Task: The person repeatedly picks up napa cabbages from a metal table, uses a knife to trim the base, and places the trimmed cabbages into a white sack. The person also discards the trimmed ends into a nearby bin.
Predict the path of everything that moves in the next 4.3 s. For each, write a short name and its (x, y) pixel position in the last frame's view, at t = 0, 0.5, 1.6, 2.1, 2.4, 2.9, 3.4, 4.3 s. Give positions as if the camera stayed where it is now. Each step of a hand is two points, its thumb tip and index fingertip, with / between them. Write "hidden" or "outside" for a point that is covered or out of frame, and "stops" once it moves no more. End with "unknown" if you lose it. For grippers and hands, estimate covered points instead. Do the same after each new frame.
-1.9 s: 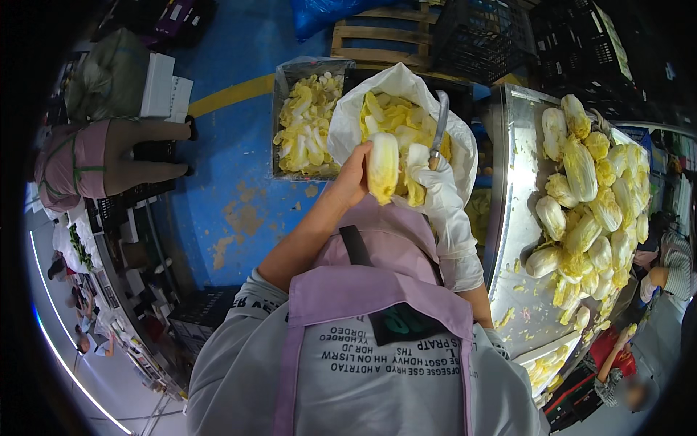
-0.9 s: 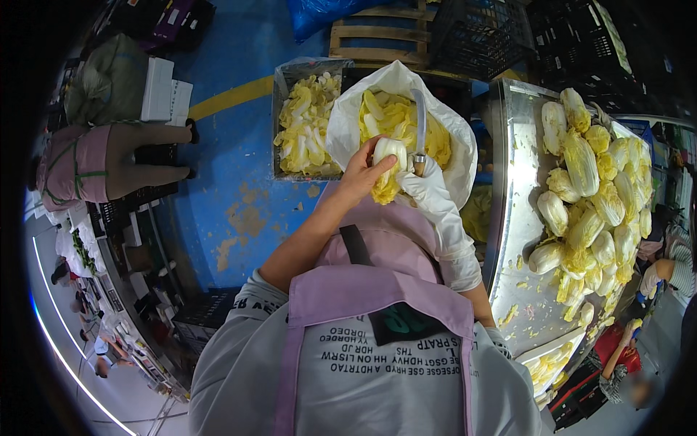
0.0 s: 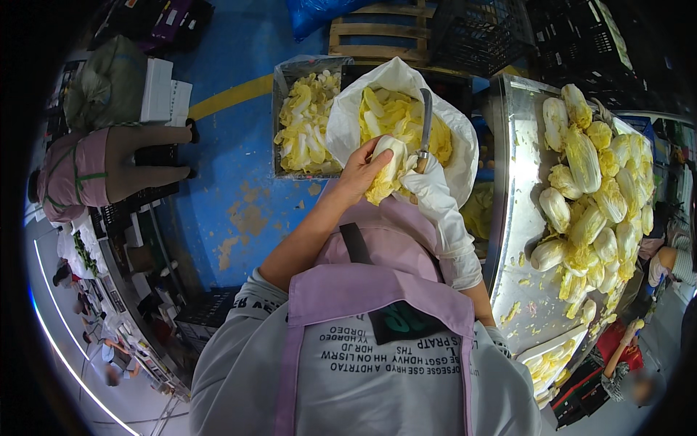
curved knife with wooden handle: (426, 132) (429, 128) (463, 120) (451, 126) (415, 131) (437, 131) (424, 129) (424, 139)
small napa cabbage: (386, 169) (388, 159) (381, 162) (368, 152) (385, 162) (373, 166) (382, 174) (383, 160)
left hand: (390, 151)/(393, 138) (396, 154)/(393, 136) (378, 143)/(380, 138) (357, 131)/(360, 124) (383, 147)/(385, 141) (369, 141)/(388, 150) (379, 144)/(393, 150) (383, 142)/(385, 133)
right hand: (399, 173)/(404, 163) (400, 163)/(406, 152) (430, 151)/(435, 144) (421, 156)/(430, 146) (398, 170)/(401, 166) (417, 165)/(426, 163) (397, 158)/(399, 145) (392, 172)/(399, 159)

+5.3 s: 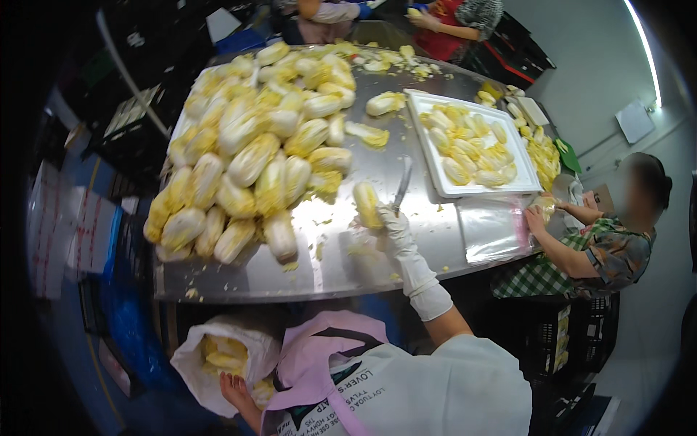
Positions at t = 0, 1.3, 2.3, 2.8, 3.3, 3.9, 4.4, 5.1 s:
curved knife with wooden handle: (402, 187) (238, 275) (229, 299) (195, 288) (159, 274) (192, 295) (209, 336) (226, 276)
white woven sack: (224, 360) (220, 363) (252, 347) (220, 335) (219, 340) (237, 349) (224, 360) (229, 363)
left hand: (223, 375)/(221, 372) (240, 401)/(236, 402) (250, 382)/(262, 383) (206, 383)/(217, 380) (203, 391)/(212, 388) (225, 392)/(234, 394) (237, 402)/(237, 402) (240, 409)/(232, 413)
right hand: (380, 207)/(374, 204) (257, 304)/(259, 304) (251, 319)/(249, 316) (228, 313)/(226, 310) (197, 302)/(196, 298) (215, 306)/(210, 303) (213, 343)/(211, 340) (227, 291)/(226, 289)

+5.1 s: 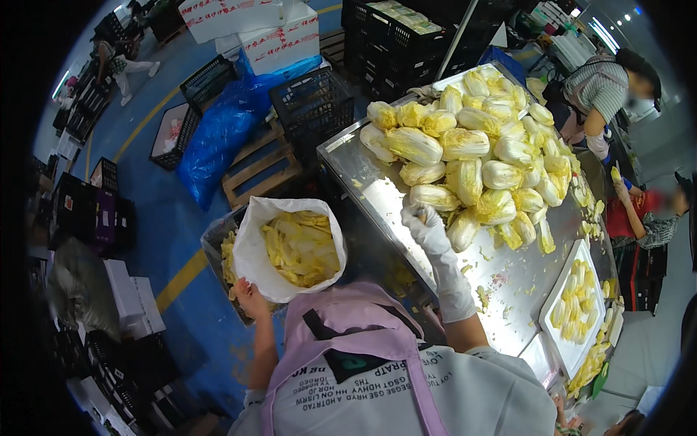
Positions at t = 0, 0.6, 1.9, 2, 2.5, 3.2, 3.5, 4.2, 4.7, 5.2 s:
curved knife with wooden handle: (420, 215) hidden hidden hidden hidden (243, 312) (261, 305) hidden hidden (250, 271)
large napa cabbage: (414, 145) (415, 144) (355, 240) (320, 279) (254, 361) (202, 343) (206, 321) (215, 291) (213, 285) (211, 280)
left hand: (253, 283)/(243, 278) (403, 163)/(414, 148) (343, 246)/(351, 218) (298, 286)/(319, 262) (238, 364)/(251, 349) (191, 338)/(200, 331) (198, 314)/(208, 313) (210, 286)/(219, 288) unknown
right hand: (405, 222)/(407, 220) (432, 241)/(433, 239) (422, 245)/(424, 235) (392, 265)/(392, 253) (286, 342)/(281, 332) (246, 304)/(249, 307) (261, 304)/(262, 308) (268, 301)/(266, 299) (238, 259)/(241, 260) (248, 277)/(254, 279)

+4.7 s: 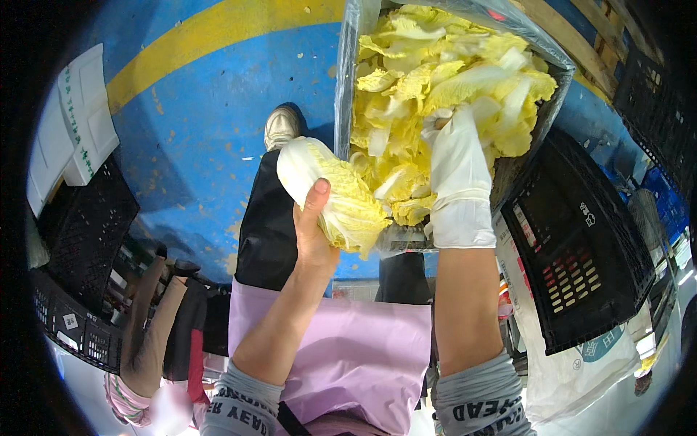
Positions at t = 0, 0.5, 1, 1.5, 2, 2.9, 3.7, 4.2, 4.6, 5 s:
curved knife with wooden handle: hidden (444, 174) (435, 179) (427, 183) (421, 186) hidden (426, 427) outside outside outside
large napa cabbage: (346, 206) (353, 193) (342, 189) (356, 192) (370, 200) (373, 196) (398, 418) outside outside outside
right hand: (440, 126)/(440, 129) (439, 198)/(439, 198) (464, 103)/(472, 95) (465, 149)/(471, 147) (423, 200)/(428, 203) (372, 219)/(373, 219) (443, 434)/(446, 421) outside outside (450, 390)/(450, 374)

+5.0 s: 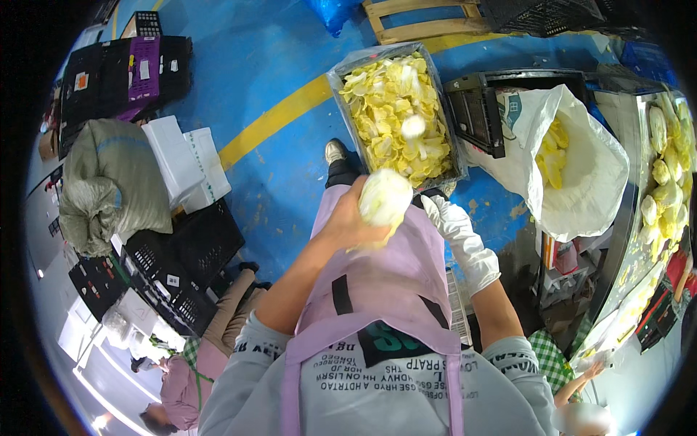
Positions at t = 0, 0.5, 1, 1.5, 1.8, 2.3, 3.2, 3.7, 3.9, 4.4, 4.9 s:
curved knife with wooden handle: (399, 180) (433, 158) (408, 146) (434, 142) (416, 144) (433, 135) (467, 131) (410, 149) (426, 147) (417, 149) (424, 145)
large napa cabbage: (381, 207) (382, 191) (372, 196) (375, 199) (377, 198) (378, 191) (352, 178) (371, 182) (367, 181) (371, 184) (380, 189)
left hand: (390, 227)/(383, 184) (396, 206)/(372, 162) (377, 186)/(372, 166) (375, 187)/(373, 163) (380, 180)/(378, 159) (392, 179)/(370, 154) (327, 153)/(340, 145) (353, 152)/(369, 144) (354, 155)/(370, 147) (356, 161)/(373, 151) (384, 173)/(383, 154)
right hand: (426, 202)/(429, 200) (395, 197)/(394, 182) (386, 199)/(388, 164) (404, 191)/(402, 170) (396, 188)/(395, 167) (400, 182)/(406, 158) (432, 168)/(436, 154) (390, 192)/(390, 187) (398, 191)/(401, 184) stops

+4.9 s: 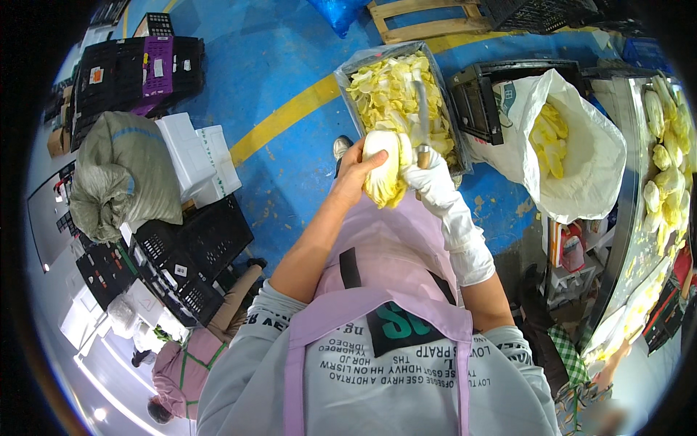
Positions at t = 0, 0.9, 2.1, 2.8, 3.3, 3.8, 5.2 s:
left hand: (385, 151)/(385, 137) (391, 149)/(393, 134) (378, 145)/(388, 140) (400, 166)/(384, 140) (395, 164)/(377, 138) (384, 164)/(380, 147) (395, 165)/(386, 142)

